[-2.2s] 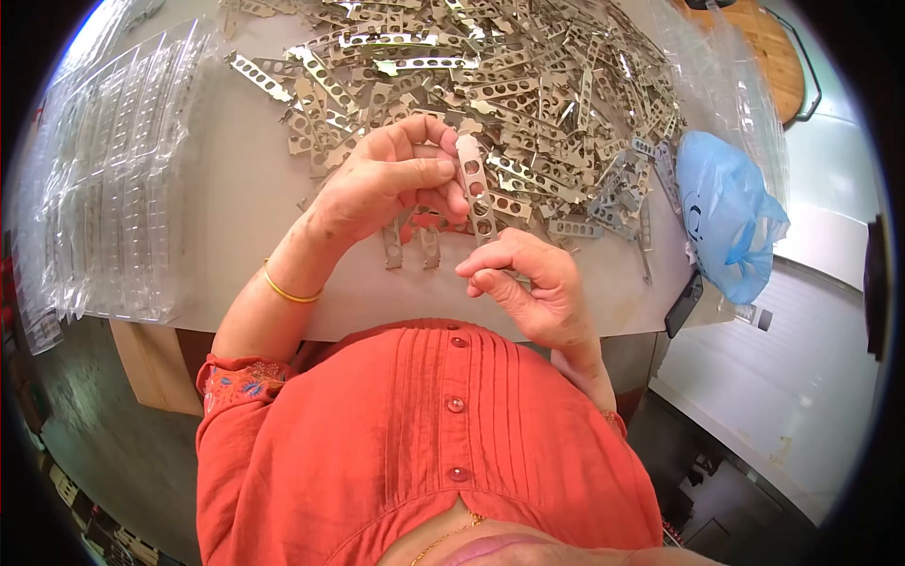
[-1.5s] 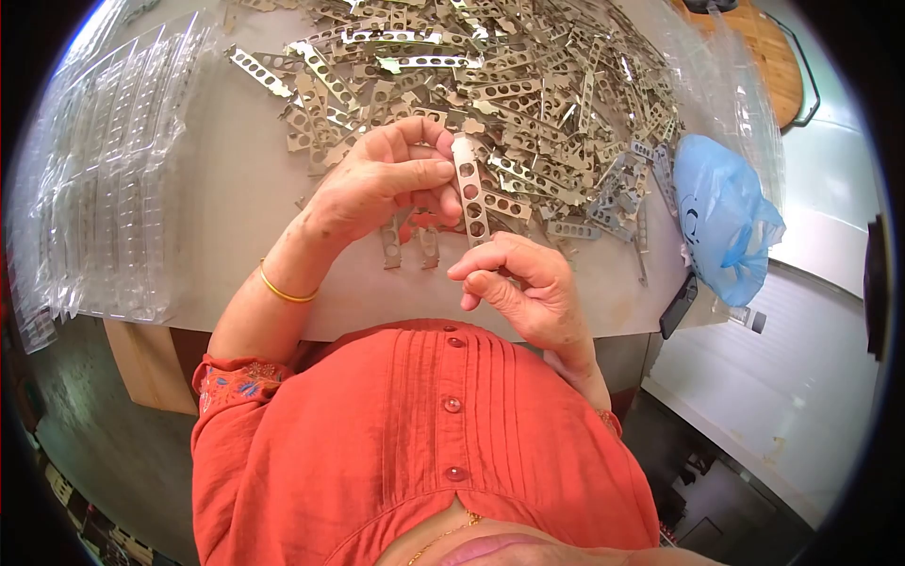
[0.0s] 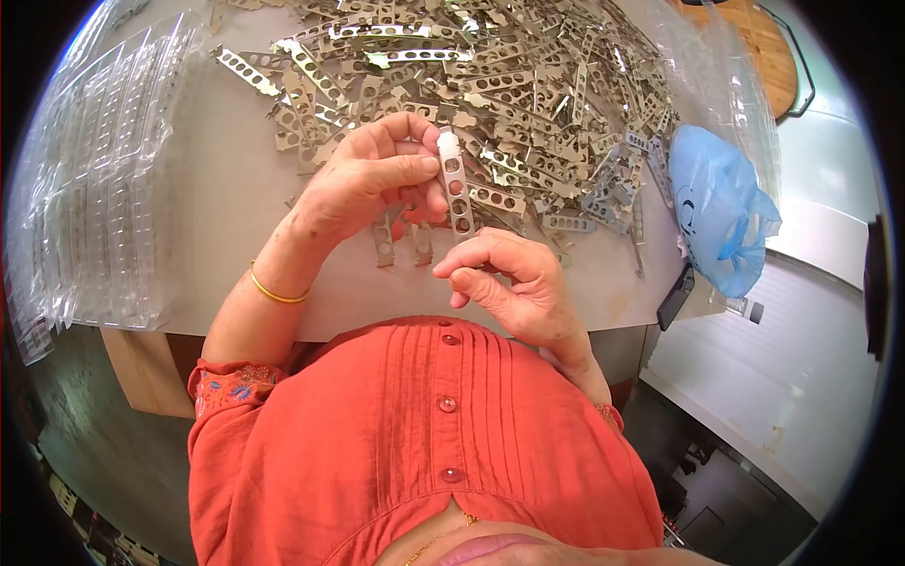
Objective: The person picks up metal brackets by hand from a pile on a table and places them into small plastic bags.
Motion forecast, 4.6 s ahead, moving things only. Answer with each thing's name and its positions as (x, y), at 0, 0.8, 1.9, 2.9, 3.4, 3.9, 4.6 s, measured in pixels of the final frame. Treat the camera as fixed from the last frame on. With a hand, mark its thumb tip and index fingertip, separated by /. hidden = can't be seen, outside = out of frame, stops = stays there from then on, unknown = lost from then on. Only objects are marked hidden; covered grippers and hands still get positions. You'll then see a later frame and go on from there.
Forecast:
perforated metal bracket: (457, 187) (453, 187) (450, 174) (464, 163) (431, 174) (421, 149) (419, 152)
perforated metal bracket: hidden hidden hidden hidden hidden (494, 107) (470, 164)
left hand: (435, 158)/(439, 146) (434, 156)/(436, 147) (431, 148)/(438, 152) (448, 164)/(462, 160) (433, 147)/(447, 157) (426, 135)/(442, 149) (447, 156)/(446, 153)
right hand: (457, 278)/(448, 273) (455, 278)/(447, 273) (507, 223)/(460, 183) (487, 219)/(479, 225) (536, 170)/(535, 168) (534, 125)/(534, 111) (516, 175)/(509, 178)

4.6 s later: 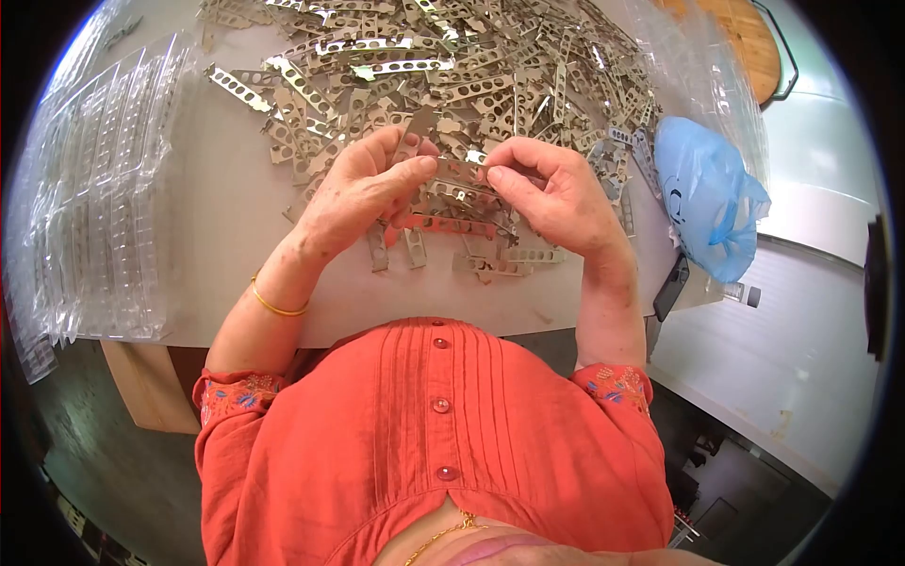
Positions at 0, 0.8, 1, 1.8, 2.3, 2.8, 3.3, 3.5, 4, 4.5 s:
perforated metal bracket: (406, 158) (391, 149) (396, 143) (395, 155) (392, 156) (399, 164) (400, 175) (402, 175) (419, 180) (422, 193)
perforated metal bracket: (455, 167) (467, 167) (446, 181) (444, 174) (429, 179) (438, 186) (472, 171) (475, 169) (464, 180) (453, 190)
left hand: (433, 161)/(431, 158) (413, 139)/(410, 158) (409, 135)/(413, 154) (418, 148)/(449, 153) (430, 157)/(426, 156) (437, 168)/(436, 171) (404, 134)/(422, 156) (412, 143)/(421, 155) (421, 156)/(437, 148) (418, 152)/(423, 157)
right hand: (499, 174)/(493, 178) (519, 207)/(514, 171) (497, 245)/(494, 221) (470, 245)/(465, 231) (443, 241)/(431, 238) (456, 218)/(423, 228) (463, 208)/(466, 206) (466, 205)/(472, 205) (458, 220)/(465, 217) (450, 232)/(460, 229)

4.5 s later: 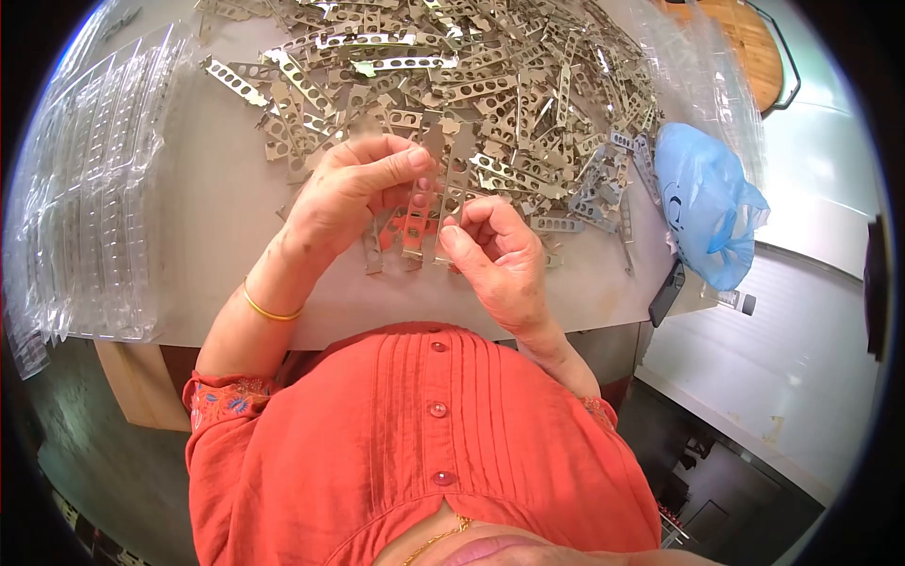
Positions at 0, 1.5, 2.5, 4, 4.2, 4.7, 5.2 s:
perforated metal bracket: (454, 192) (444, 190) (443, 190) (474, 190) (486, 190) (474, 198) (459, 205)
right hand: (449, 236)/(460, 233) (437, 233)/(446, 230) (436, 234)/(444, 232) (469, 208)/(472, 217) (483, 203)/(486, 213) (469, 215)/(475, 223) (457, 223)/(458, 225)

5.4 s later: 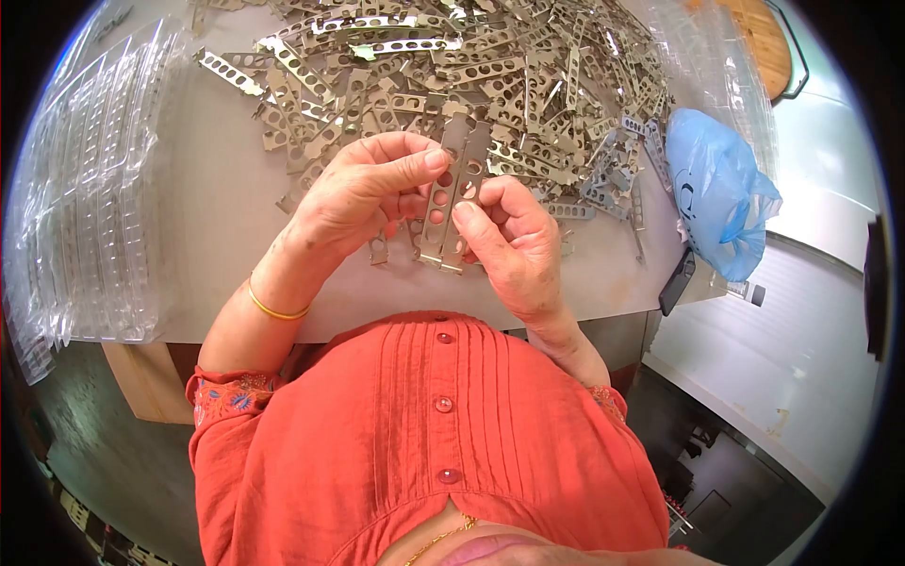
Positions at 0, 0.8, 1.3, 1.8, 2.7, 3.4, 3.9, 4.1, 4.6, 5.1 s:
perforated metal bracket: (441, 190) (442, 191) (441, 190) (432, 177) (472, 178) (486, 203) (491, 222) (485, 238) (486, 254) (493, 225)
perforated metal bracket: (467, 192) (467, 193) (466, 192) (499, 182) (502, 193) (490, 204) (494, 224) (487, 240) (489, 256) (495, 225)
right hand: (464, 210)/(470, 216) (465, 210)/(472, 216) (463, 209)/(470, 218) (506, 190)/(501, 198) (512, 208)/(501, 218) (487, 220)/(476, 209) (506, 236)/(508, 214) (506, 249)/(503, 229) (514, 255)/(516, 243) (535, 222)/(531, 209)

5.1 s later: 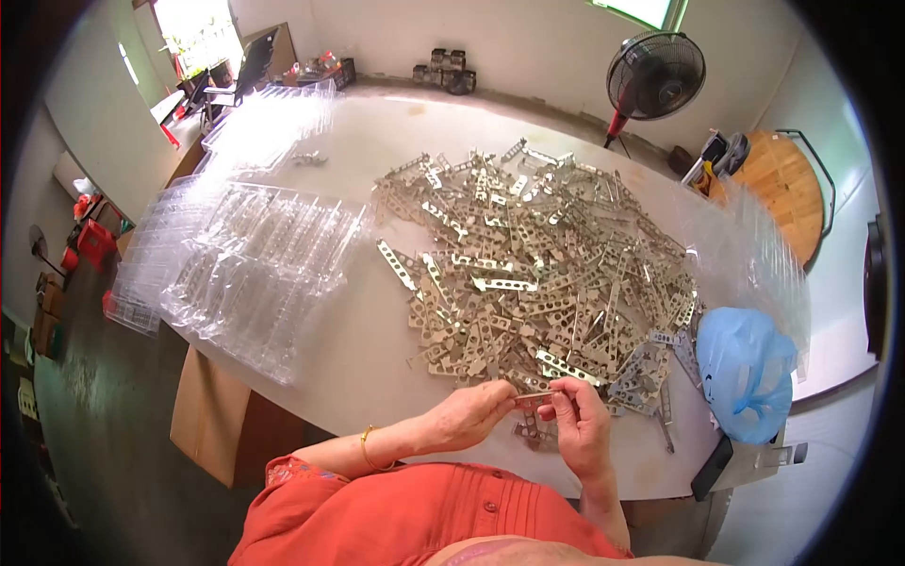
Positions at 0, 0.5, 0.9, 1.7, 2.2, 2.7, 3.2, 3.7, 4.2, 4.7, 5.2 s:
perforated metal bracket: (533, 396) (526, 399) (520, 416) (527, 410) (521, 406) (517, 412) (515, 409) (524, 387) (519, 382) (521, 394) (510, 380)
perforated metal bracket: (534, 396) (527, 399) (521, 417) (528, 411) (521, 408) (517, 413) (515, 411) (524, 387) (520, 382) (522, 394) (510, 380)
small clear plastic bag: hidden hidden hidden hidden hidden hidden (744, 393) (665, 402) (553, 373) (572, 387) (581, 383)
left hand: (513, 407)/(513, 402) (509, 409)/(507, 404) (507, 422)/(509, 419) (517, 422)/(532, 411) (503, 417)/(510, 411) (500, 422)/(510, 414) (504, 422)/(510, 416) (516, 407)/(521, 409) (524, 407)/(523, 403) (518, 414)/(516, 414) (519, 396)/(518, 397)
right hand: (558, 396)/(557, 388) (545, 402)/(548, 391) (531, 427)/(535, 419) (534, 425)/(545, 414) (742, 374)/(737, 374) (739, 381)/(742, 385) (748, 393)/(747, 396) (646, 421)/(649, 418) (533, 426)/(538, 421) (563, 402)/(557, 398) (600, 386)/(592, 382)

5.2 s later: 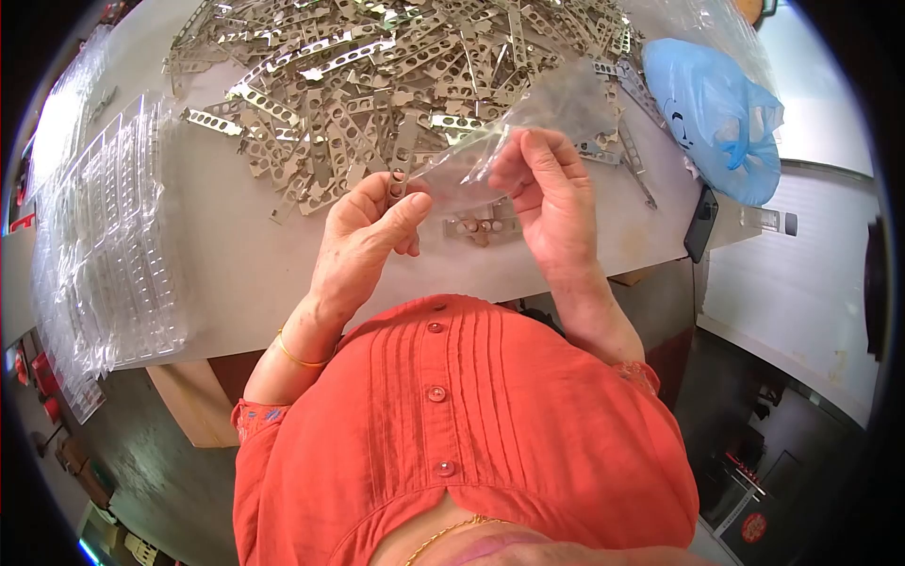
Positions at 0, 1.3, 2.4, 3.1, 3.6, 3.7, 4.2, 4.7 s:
perforated metal bracket: (399, 178) (380, 183) (423, 199) hidden hidden hidden (434, 221) (443, 231)
perforated metal bracket: (399, 178) (380, 183) (423, 199) hidden hidden hidden (434, 221) (443, 231)
small clear plastic bag: (509, 144) (525, 135) (484, 156) (477, 201) (454, 184) (452, 175) (465, 214) (473, 222)
left hand: (420, 196)/(423, 196) (375, 200)/(389, 213) (410, 225)/(415, 210) (427, 263)/(420, 203) (399, 229)/(398, 223) (394, 230)/(396, 223) (409, 240)/(418, 227) (419, 239)/(426, 247)
right hand: (540, 141)/(525, 138) (551, 134)/(537, 146) (476, 181)/(470, 185) (425, 247)/(425, 241) (427, 243)/(424, 218) (428, 235)/(428, 209) (422, 258)/(410, 205) (440, 278)/(417, 212)

